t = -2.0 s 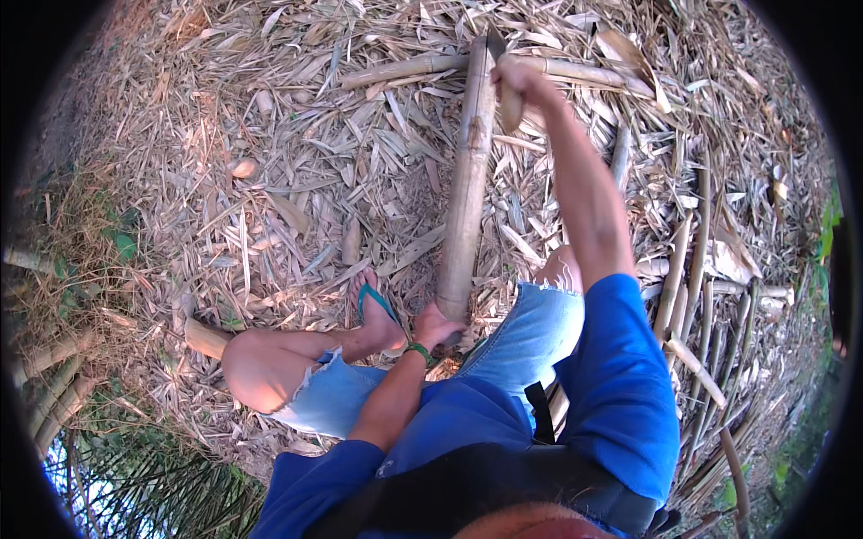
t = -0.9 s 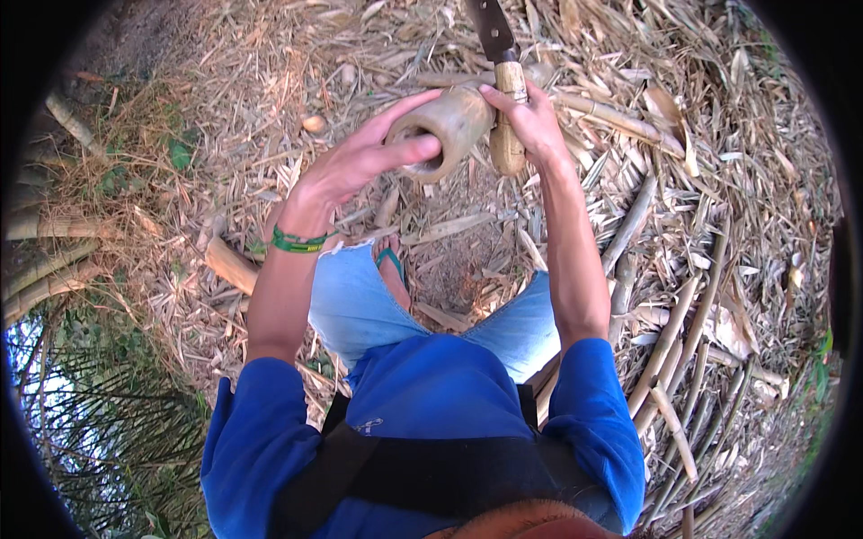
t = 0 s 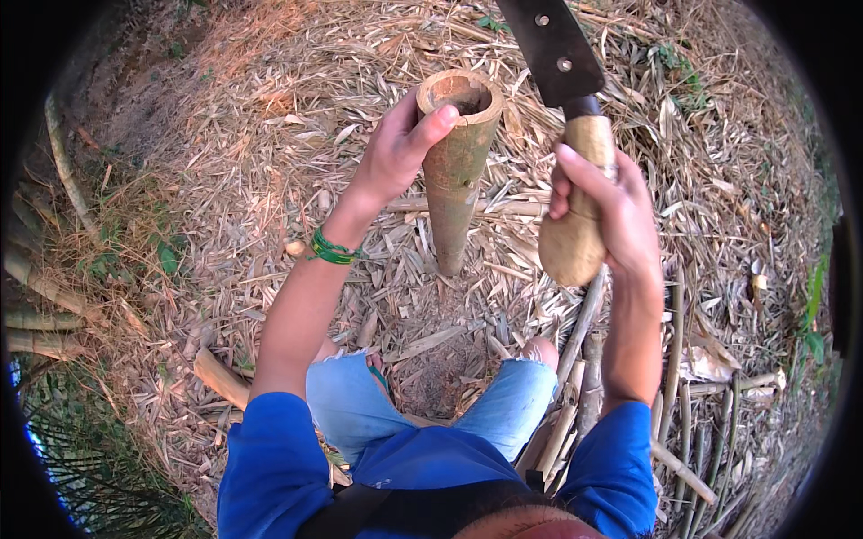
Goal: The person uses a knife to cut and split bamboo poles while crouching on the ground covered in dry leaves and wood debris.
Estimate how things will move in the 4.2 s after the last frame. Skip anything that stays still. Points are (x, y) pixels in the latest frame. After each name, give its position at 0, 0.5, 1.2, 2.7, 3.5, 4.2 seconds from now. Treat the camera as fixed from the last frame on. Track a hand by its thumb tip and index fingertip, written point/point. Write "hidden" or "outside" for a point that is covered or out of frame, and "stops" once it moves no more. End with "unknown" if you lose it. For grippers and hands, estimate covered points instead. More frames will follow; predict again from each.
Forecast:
thick hollow bamboo section: (456, 168) (470, 183) (460, 187) (360, 126) (462, 116) (436, 110)
wooden-handled knife: (583, 110) (604, 203) (576, 189) (415, 84) (571, 70) (571, 84)
left hand: (453, 109)/(462, 91) (489, 140)/(467, 111) (488, 129)/(460, 106) (485, 157)/(469, 132) (506, 138)/(452, 95) unknown
right hand: (559, 148)/(554, 151) (598, 262)/(586, 257) (573, 232)/(567, 249) (431, 86)/(431, 89) (560, 90)/(587, 91) (557, 117)/(589, 103)

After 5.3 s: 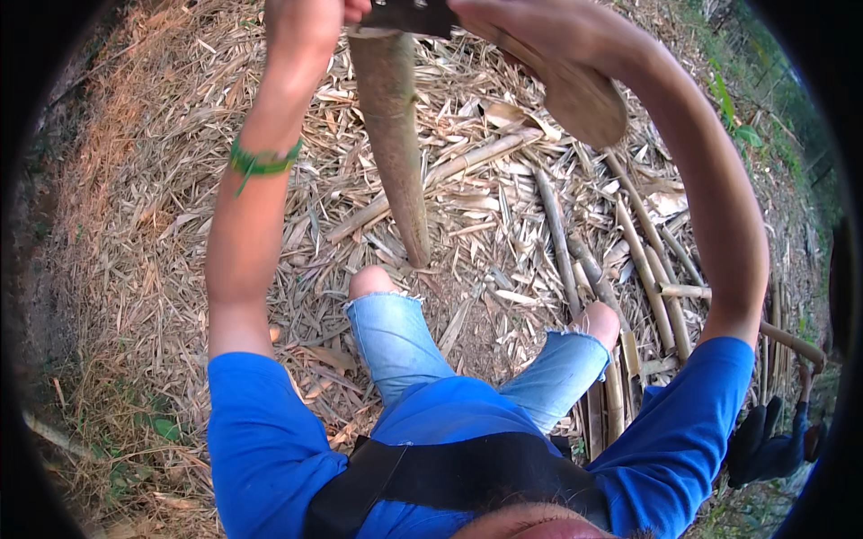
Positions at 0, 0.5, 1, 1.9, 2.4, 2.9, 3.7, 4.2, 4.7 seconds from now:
thick hollow bamboo section: (391, 135) (383, 173) (378, 161) stops
wooden-handled knife: (452, 20) (273, 76) (161, 105) (268, 146) (283, 133) (288, 128) (306, 114) (316, 99) (305, 116)
grey pointed bamboo stick: (557, 240) (554, 240) (552, 240) outside (485, 42) (485, 53) (539, 70) hidden hidden
left hand: outside (260, 13)/(275, 17) (182, 86)/(183, 83) (235, 196)/(242, 166) (256, 190)/(250, 161) (264, 188)/(235, 153) (270, 180)/(257, 173) (270, 187)/(265, 184) (264, 198)/(262, 190)
right hand: (458, 8)/(489, 26) (386, 27)/(398, 23) (553, 309)/(569, 302) (650, 198)/(658, 171) (629, 284)/(624, 241) (617, 293)/(612, 251) (605, 282)/(606, 273) unknown

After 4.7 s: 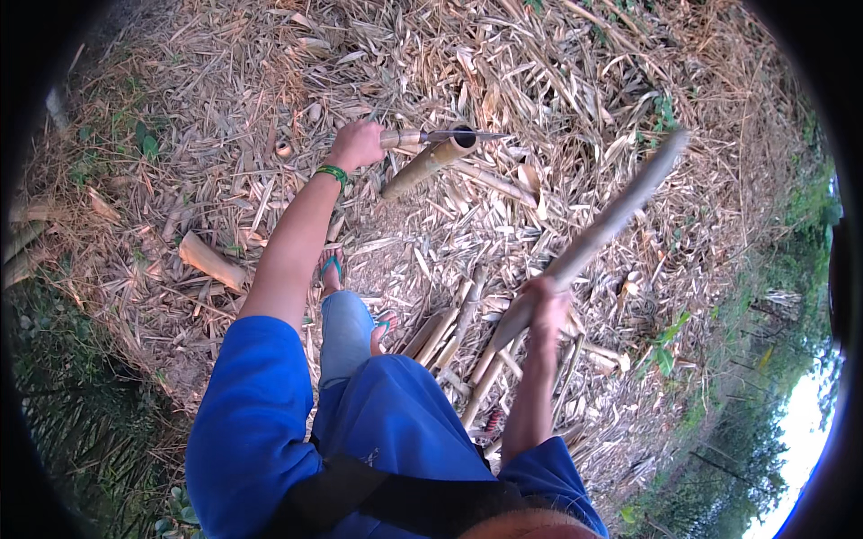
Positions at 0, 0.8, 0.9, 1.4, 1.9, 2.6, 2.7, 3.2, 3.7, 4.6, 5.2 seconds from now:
thick hollow bamboo section: (429, 163) (429, 163) (429, 163) (429, 163) (456, 167) (460, 173) (466, 173) (453, 181) (443, 170) (427, 169) (425, 168)
wooden-handled knife: (425, 136) (441, 139) (439, 140) (424, 146) (441, 165) (447, 177) (450, 177) (437, 187) (420, 165) (395, 151) (390, 149)
grey pointed bamboo stick: (607, 226) (735, 269) (722, 261) (729, 164) (590, 110) (656, 116) (660, 158) (615, 123) (584, 161) (668, 174) (660, 175)
left hand: (380, 149)/(381, 141) (393, 149)/(399, 138) (396, 150)/(401, 139) (380, 158)/(381, 149) (398, 180)/(398, 173) (401, 190)/(400, 184) (405, 190)/(404, 182) (396, 200)/(400, 184) (386, 175)/(391, 156) (369, 154)/(371, 141) (363, 152)/(367, 139)
right hand: (538, 281)/(534, 282) (648, 236)/(656, 232) (615, 208)/(622, 206) (637, 160)/(641, 152) (523, 191)/(526, 188) (560, 154)/(561, 150) (515, 194)/(523, 186) (514, 193)/(518, 184) (532, 227)/(540, 220) (646, 155)/(644, 150) (614, 156)/(611, 154)

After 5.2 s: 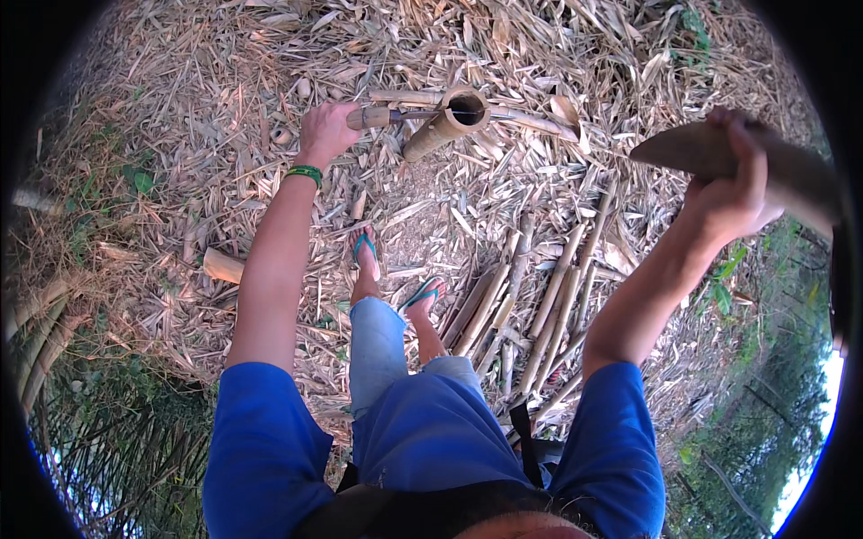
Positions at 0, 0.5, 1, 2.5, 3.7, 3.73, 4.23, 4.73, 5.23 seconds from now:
thick hollow bamboo section: (444, 127) (471, 132) (454, 124) (472, 134) (464, 96) (465, 98) (453, 117) (449, 134) (440, 139)
wooden-handled knife: (394, 116) (421, 136) (405, 123) (412, 147) (401, 114) (403, 113) (408, 118) (411, 133) (406, 136)
grey pointed bamboo stick: (769, 164) (738, 135) (665, 107) (529, 157) (612, 174) (611, 186) (564, 238) (454, 164) (441, 156)
left hand: (361, 127)/(361, 110) (389, 144)/(384, 134) (374, 135)/(371, 124) (379, 158)/(380, 145) (371, 129)/(371, 116) (374, 127)/(374, 113) (371, 127)/(375, 109) (376, 140)/(374, 133) (374, 146)/(373, 139)
right hand: (708, 124)/(700, 117) (653, 136)/(652, 130) (604, 166)/(602, 159) (520, 219)/(528, 212) (560, 164)/(561, 158) (570, 164)/(570, 158) (531, 222)/(539, 209) (436, 196)/(445, 190) (428, 195)/(437, 183)

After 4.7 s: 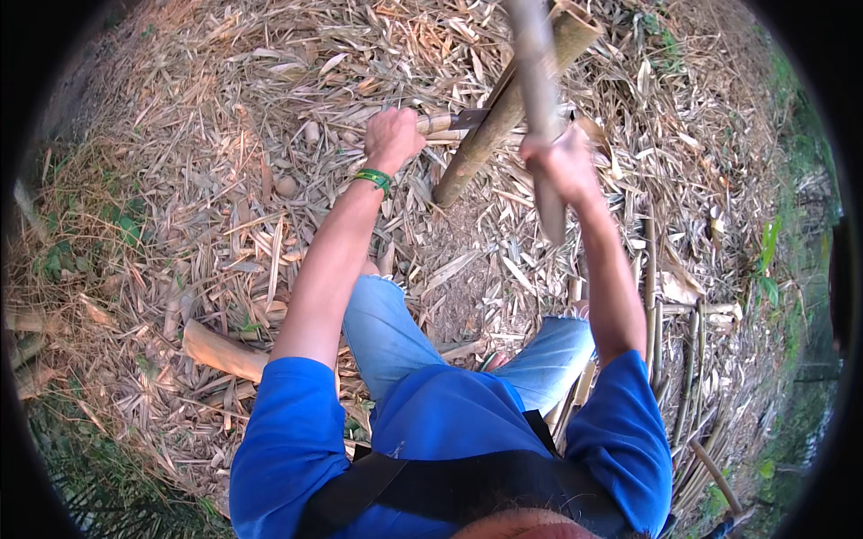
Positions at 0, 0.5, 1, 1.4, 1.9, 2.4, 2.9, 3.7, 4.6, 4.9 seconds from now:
thick hollow bamboo section: (502, 115) (490, 128) (499, 110) (467, 83) (479, 116) (468, 102) (475, 98) (483, 102) (518, 104) (501, 119)
wooden-handled knife: (454, 121) (447, 131) (428, 134) (408, 119) (417, 121) (403, 126) (409, 136) (416, 140) (442, 147) (436, 151)
grey pointed bamboo stick: (539, 94) (515, 101) (460, 139) (540, 195) (752, 198) (641, 130) (571, 134) (696, 143) (473, 157) (576, 85)
left hand: (409, 134)/(405, 128) (407, 147)/(404, 142) (408, 153)/(401, 142) (391, 144)/(380, 129) (401, 138)/(391, 126) (381, 140)/(375, 124) (379, 146)/(376, 136) (380, 148)/(379, 143) (401, 160)/(398, 150) (395, 157)/(393, 152)
right hand: (524, 148)/(528, 149) (506, 160)/(509, 154) (467, 231)/(472, 216) (502, 302)/(517, 274) (720, 168)/(728, 158) (600, 171)/(600, 170) (555, 199)/(552, 199) (622, 141)/(620, 139) (478, 241)/(482, 237) (520, 138)/(526, 134)

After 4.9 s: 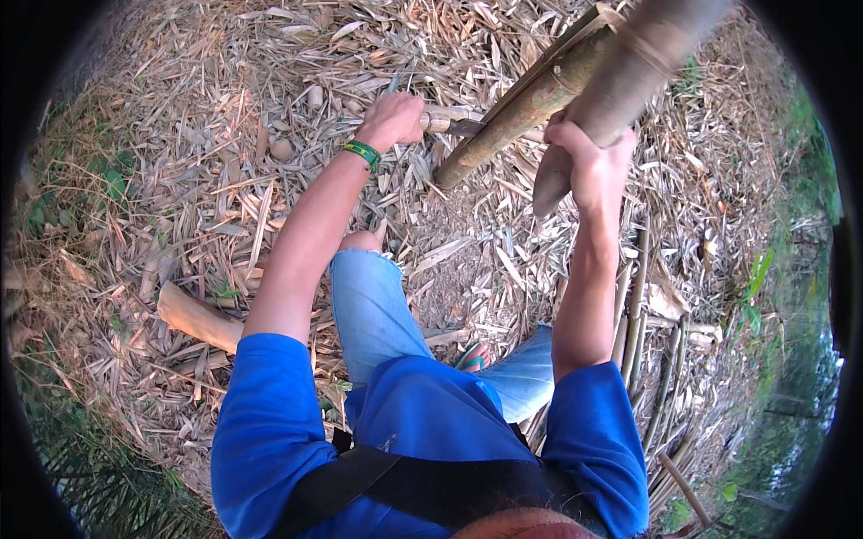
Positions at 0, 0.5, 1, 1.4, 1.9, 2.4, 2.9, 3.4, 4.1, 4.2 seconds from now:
thick hollow bamboo section: (526, 105) (535, 125) (545, 142) (594, 127) (541, 109) (549, 110) (474, 91) (478, 81) (502, 83) (509, 73)
wooden-handled knife: (453, 127) (464, 137) (474, 150) (466, 148) (440, 131) (440, 152) (413, 124) (409, 147) (416, 171) (417, 169)
grey pointed bamboo stick: (623, 84) (630, 88) (636, 98) (597, 151) (764, 294) (666, 159) (538, 197) (521, 188) (527, 197) (542, 188)
left hand: (409, 127)/(406, 121) (422, 138)/(421, 133) (437, 154)/(435, 144) (436, 157)/(432, 137) (418, 142)/(418, 123) (423, 161)/(420, 153) (397, 146)/(392, 135) (385, 163)/(379, 151) (394, 184)/(387, 176) (396, 182)/(388, 175)
right hand: (556, 124)/(561, 122) (564, 142)/(567, 138) (568, 144)/(571, 137) (540, 222)/(543, 203) (752, 261)/(752, 239) (615, 194)/(610, 198) (495, 273)/(497, 272) (490, 242)/(494, 244) (504, 258)/(508, 265) (518, 248)/(521, 253)

